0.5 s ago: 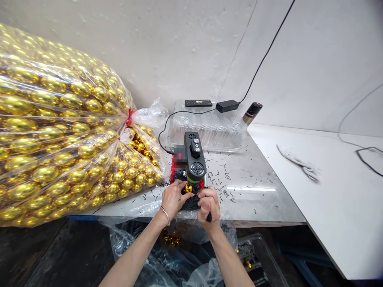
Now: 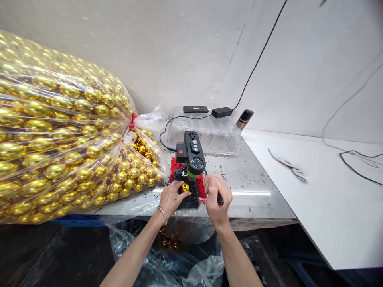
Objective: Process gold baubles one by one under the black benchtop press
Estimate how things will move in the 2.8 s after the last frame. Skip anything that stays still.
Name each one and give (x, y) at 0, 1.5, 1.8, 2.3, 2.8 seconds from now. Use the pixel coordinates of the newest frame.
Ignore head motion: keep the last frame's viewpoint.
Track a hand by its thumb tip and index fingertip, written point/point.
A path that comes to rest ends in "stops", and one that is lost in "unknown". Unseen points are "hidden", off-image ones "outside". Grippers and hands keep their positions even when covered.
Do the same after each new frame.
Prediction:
black press lever handle: (220, 199) (215, 206) (215, 205) (216, 205) (212, 208)
gold bauble: hidden (178, 188) (180, 185) (186, 188) (187, 189)
left hand: (190, 193)/(185, 186) (177, 185)/(176, 184) (182, 184)/(179, 180) (186, 190)/(185, 182) (189, 191)/(188, 183)
right hand: (211, 185)/(206, 197) (208, 189)/(204, 201) (208, 190)/(203, 200) (208, 190)/(204, 201) (206, 193)/(201, 201)

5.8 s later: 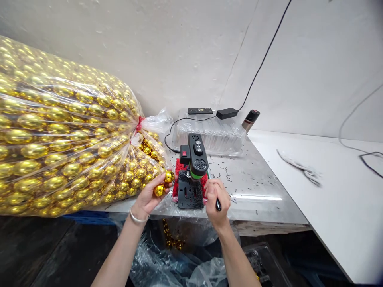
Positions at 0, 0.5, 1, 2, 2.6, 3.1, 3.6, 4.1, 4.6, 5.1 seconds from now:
black press lever handle: (218, 204) (218, 204) (218, 204) (218, 206) (211, 210) (219, 204) (221, 200) (220, 203) stops
gold bauble: (169, 177) (180, 193) (180, 189) (192, 189) (192, 189) (192, 189) (192, 234) hidden hidden hidden
gold bauble: (159, 191) (170, 206) (171, 203) hidden hidden hidden (174, 253) (179, 203) (183, 186) (192, 189)
left hand: (167, 176)/(171, 172) (176, 191)/(181, 185) (176, 188)/(179, 180) (195, 191)/(192, 183) (195, 190)/(192, 185) (195, 191)/(191, 183) (183, 222)/(188, 234) (178, 194)/(185, 197) (188, 187)/(185, 180) (193, 191)/(192, 184)
right hand: (211, 189)/(206, 199) (211, 188)/(207, 199) (212, 188)/(207, 199) (211, 191)/(208, 201) (208, 198)/(202, 202) (213, 189)/(208, 200) (213, 184)/(208, 197) (212, 187)/(207, 197) stops

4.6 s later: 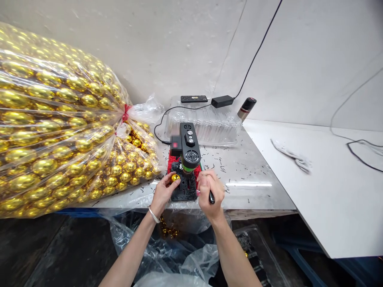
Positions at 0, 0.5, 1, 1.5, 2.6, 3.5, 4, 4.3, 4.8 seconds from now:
black press lever handle: (211, 197) (211, 198) (203, 202) (204, 202) (209, 195) stops
gold bauble: (175, 179) (185, 180) (185, 181) (184, 181) hidden hidden hidden hidden hidden
left hand: (180, 180)/(177, 173) (185, 183)/(185, 175) (187, 184)/(185, 177) (187, 183)/(185, 176) (151, 151)/(150, 146) (151, 146)/(151, 146) (163, 177)/(167, 168) (166, 177)/(170, 174) (168, 180)/(168, 179)
right hand: (203, 180)/(199, 192) (202, 182)/(197, 191) (200, 191)/(194, 195) (201, 188)/(195, 195) (203, 179)/(198, 191) stops

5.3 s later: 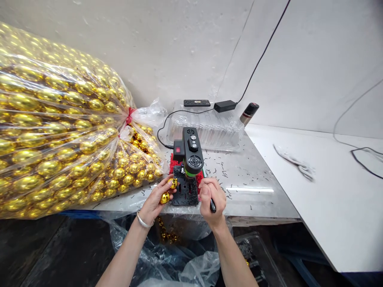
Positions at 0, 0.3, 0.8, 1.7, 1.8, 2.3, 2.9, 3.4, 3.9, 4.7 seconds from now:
black press lever handle: (212, 206) (212, 206) (212, 206) (210, 208) (207, 209) (200, 207) (215, 201) (214, 203) stops
gold bauble: (173, 183) (181, 187) (182, 186) (186, 185) (187, 185) (186, 185) (179, 223) hidden hidden hidden
gold bauble: (164, 198) hidden hidden hidden hidden hidden (166, 241) (172, 228) (170, 186) (184, 184)
left hand: (174, 182)/(174, 177) (186, 190)/(183, 181) (189, 189)/(185, 188) (191, 188)/(189, 184) (191, 187)/(188, 184) (190, 188)/(188, 186) (179, 216)/(179, 228) (179, 233)/(180, 217) (175, 187)/(174, 182) (187, 187)/(185, 179)
right hand: (205, 188)/(201, 200) (205, 189)/(200, 200) (204, 189)/(200, 198) (204, 193)/(198, 201) (202, 195)/(197, 201) (199, 198)/(194, 202) (208, 183)/(203, 196) (207, 186)/(202, 198) stops

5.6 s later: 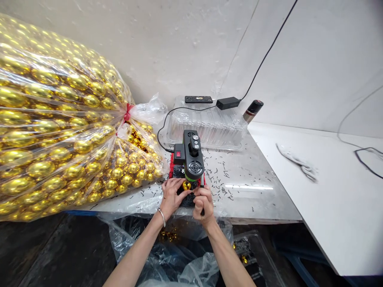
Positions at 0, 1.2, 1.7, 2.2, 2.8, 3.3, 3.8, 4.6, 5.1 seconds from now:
black press lever handle: (202, 210) (216, 208) (216, 209) stops
gold bauble: hidden hidden hidden hidden (164, 181) (175, 185) (184, 183) (181, 185) (188, 186)
gold bauble: hidden hidden hidden hidden (154, 194) (167, 197) hidden hidden hidden
left hand: (189, 190)/(188, 181) (156, 150)/(152, 144) unknown
right hand: (201, 201)/(194, 204) (209, 190)/(203, 201) (209, 191)/(205, 204) (208, 192)/(203, 203) stops

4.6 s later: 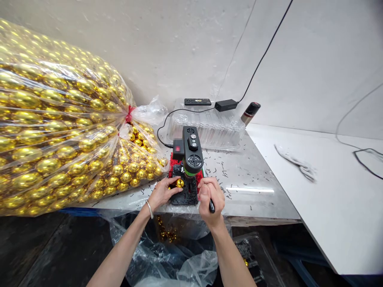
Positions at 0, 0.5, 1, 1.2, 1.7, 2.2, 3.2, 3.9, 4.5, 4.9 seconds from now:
black press lever handle: (211, 206) (211, 206) (207, 208) (204, 209) (198, 206) (218, 197) (213, 203) (212, 204) (205, 209) (212, 207)
gold bauble: hidden hidden hidden hidden hidden (168, 196) (173, 188) (185, 184) stops
left hand: (181, 188)/(181, 178) (187, 189)/(188, 182) (188, 190)/(188, 182) (188, 190)/(188, 182) (188, 189)/(187, 182) (183, 196)/(181, 188) (178, 188)/(177, 182) (186, 187)/(185, 179) stops
right hand: (204, 189)/(199, 201) (203, 188)/(198, 199) (203, 193)/(196, 200) (202, 196)/(195, 200) (198, 197)/(193, 201) (209, 179)/(205, 195) (206, 185)/(201, 197) (205, 188)/(199, 198) (202, 196)/(195, 201) (206, 188)/(200, 199)

